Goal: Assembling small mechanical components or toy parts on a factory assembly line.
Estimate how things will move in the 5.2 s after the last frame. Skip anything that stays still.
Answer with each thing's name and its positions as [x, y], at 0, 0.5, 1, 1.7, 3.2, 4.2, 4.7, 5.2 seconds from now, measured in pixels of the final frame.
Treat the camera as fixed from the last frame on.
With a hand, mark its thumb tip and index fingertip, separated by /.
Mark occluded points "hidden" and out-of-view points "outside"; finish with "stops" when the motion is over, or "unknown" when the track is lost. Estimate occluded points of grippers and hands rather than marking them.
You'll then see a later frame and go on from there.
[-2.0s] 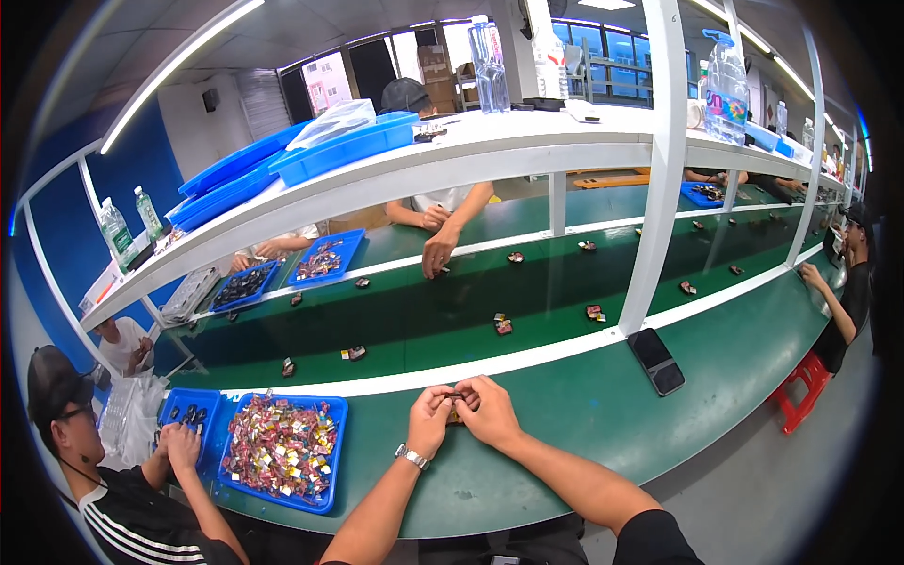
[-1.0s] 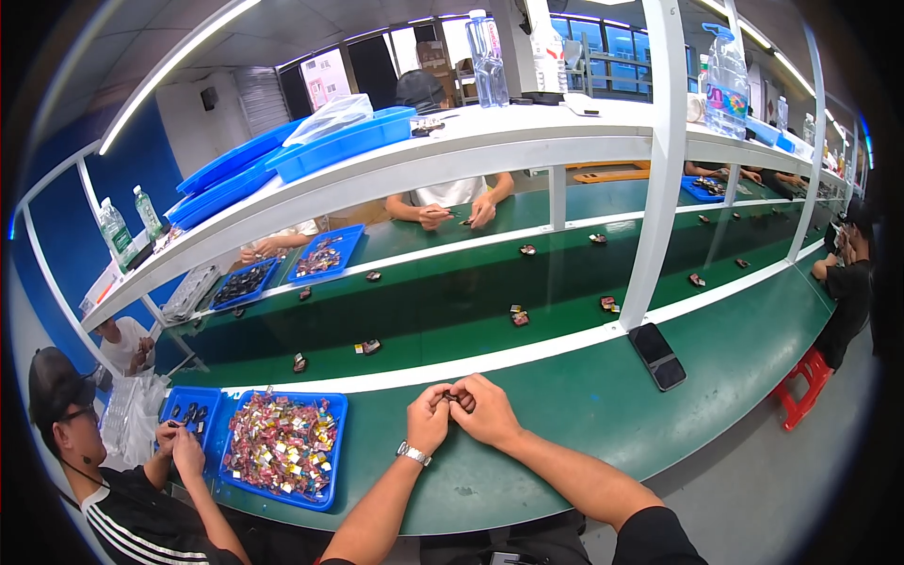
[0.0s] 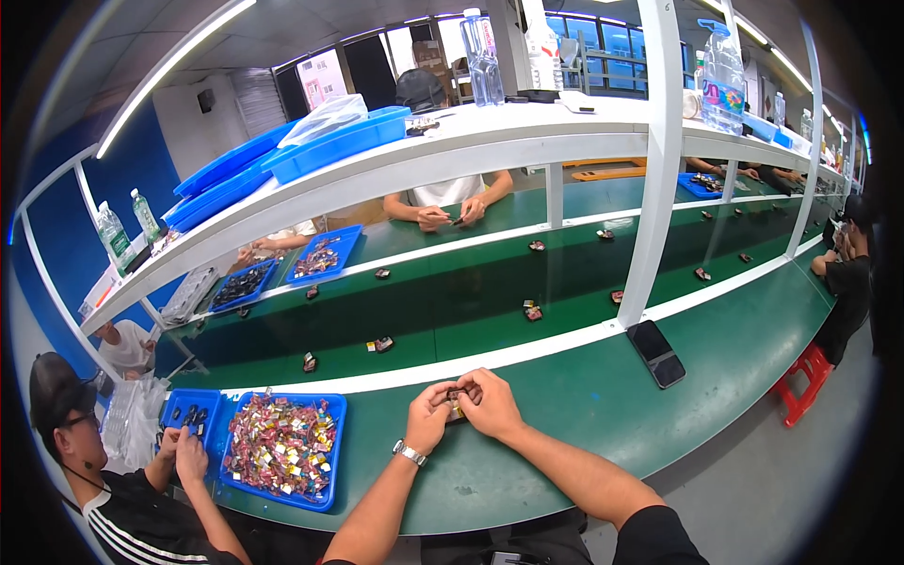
small black and pink component: [456, 401] [448, 398] [561, 315] stops
small black and pink component: [533, 311] [533, 311] [502, 352] [448, 417] [460, 404] [459, 404] [458, 405] [452, 400]
right hand: [462, 394]/[463, 384] [460, 390]/[462, 382] [513, 316]/[528, 300] [467, 415]/[449, 386] [466, 403]/[466, 398] [459, 406]/[457, 400] [459, 406]/[455, 399] [454, 405]/[449, 396]

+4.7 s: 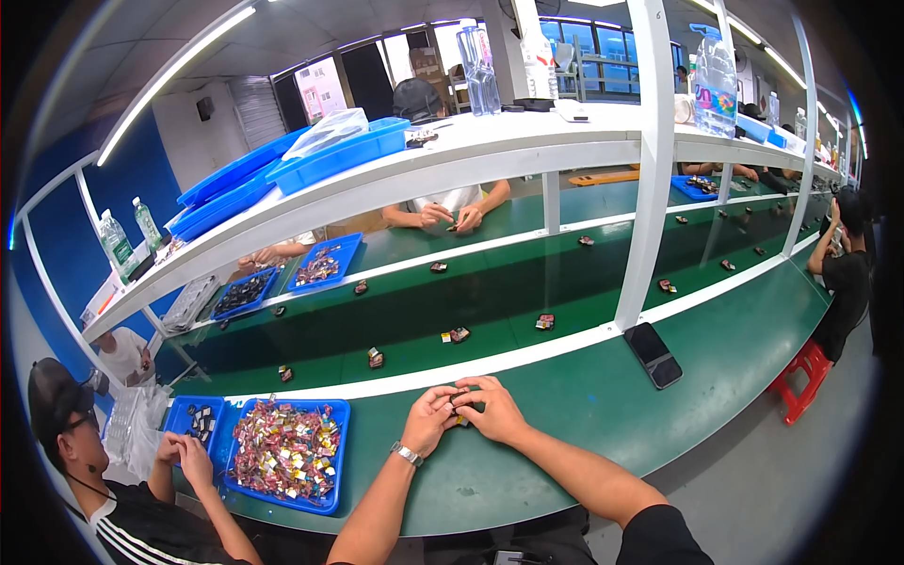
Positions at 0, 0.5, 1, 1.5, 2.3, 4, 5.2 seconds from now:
small black and pink component: [459, 408] [452, 403] [452, 401] [441, 401] [455, 407] [536, 330] [536, 330]
small black and pink component: [456, 335] [456, 335] [456, 335] [456, 335] [456, 335] [428, 406] [437, 404]
right hand: [460, 409]/[456, 403] [455, 409]/[450, 400] [463, 404]/[459, 397] [461, 404]/[459, 397] [461, 401]/[461, 392] [466, 397]/[460, 379] [462, 407]/[461, 403]

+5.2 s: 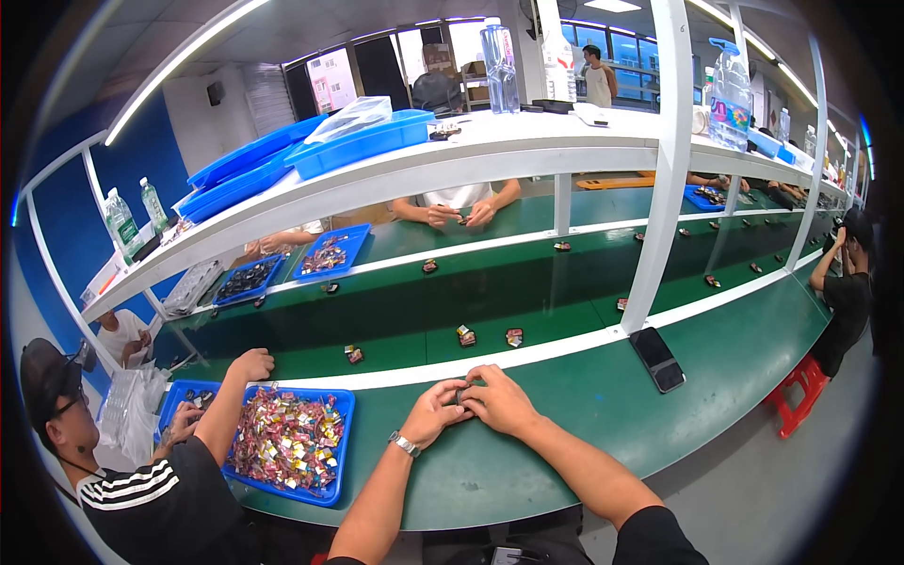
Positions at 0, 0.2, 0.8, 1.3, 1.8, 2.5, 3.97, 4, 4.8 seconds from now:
small black and pink component: [462, 395] [462, 397] [471, 394] [471, 394] [466, 394] [472, 392] [469, 391] [469, 390] [485, 347]
small black and pink component: [466, 336] [466, 336] [466, 336] [466, 336] [466, 336] [466, 336] [466, 336] [466, 336] [543, 324]
left hand: [462, 410]/[465, 384] [460, 405]/[464, 387] [450, 395]/[458, 387] [449, 394]/[455, 385] [448, 394]/[453, 385] [450, 392]/[455, 381] [454, 392]/[458, 383] [454, 392]/[458, 382] [446, 389]/[448, 378]
right hand: [469, 403]/[468, 398] [468, 408]/[465, 398] [464, 405]/[463, 399] [460, 404]/[458, 396] [457, 404]/[453, 397] [466, 397]/[460, 390] [468, 399]/[464, 393] [468, 398]/[464, 392] [495, 335]/[511, 313]

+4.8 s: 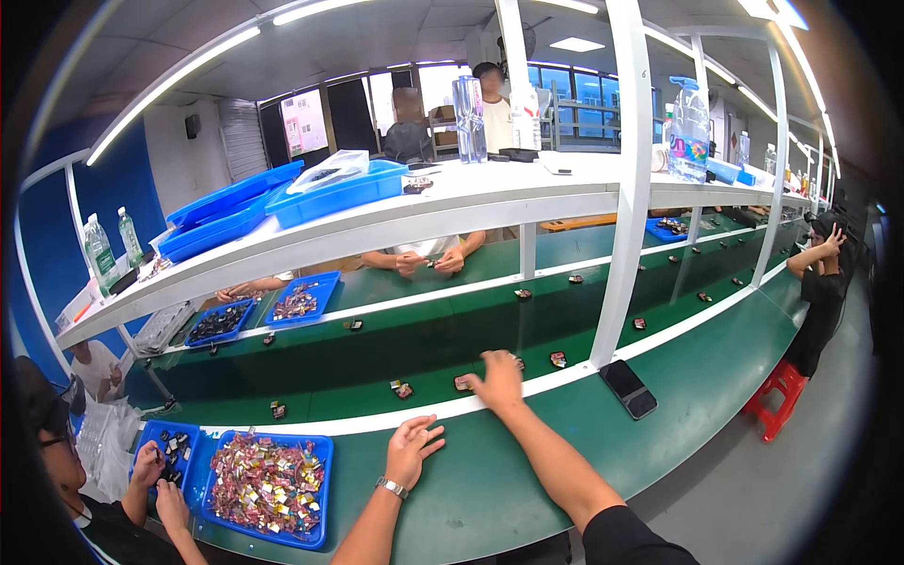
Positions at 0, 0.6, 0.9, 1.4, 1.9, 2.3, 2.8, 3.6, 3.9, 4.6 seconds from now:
small black and pink component: [517, 364] [486, 389] [439, 453] [440, 439] [439, 436] [447, 439] [459, 445] [460, 440] [458, 439] [463, 432]
left hand: [425, 430]/[427, 420] [422, 424]/[429, 420] [432, 433]/[444, 428] [439, 437]/[443, 420] [439, 440]/[441, 421] [444, 445]/[444, 425] [445, 445]/[447, 429] [435, 439]/[441, 428] stops
right hand: [471, 377]/[485, 355] [489, 398]/[496, 370] [462, 450]/[445, 421] [453, 442]/[445, 429] [454, 445]/[449, 439] [452, 445]/[451, 440] [453, 447]/[453, 445] [446, 445]/[442, 439] [444, 447]/[438, 440] [447, 441]/[441, 433]

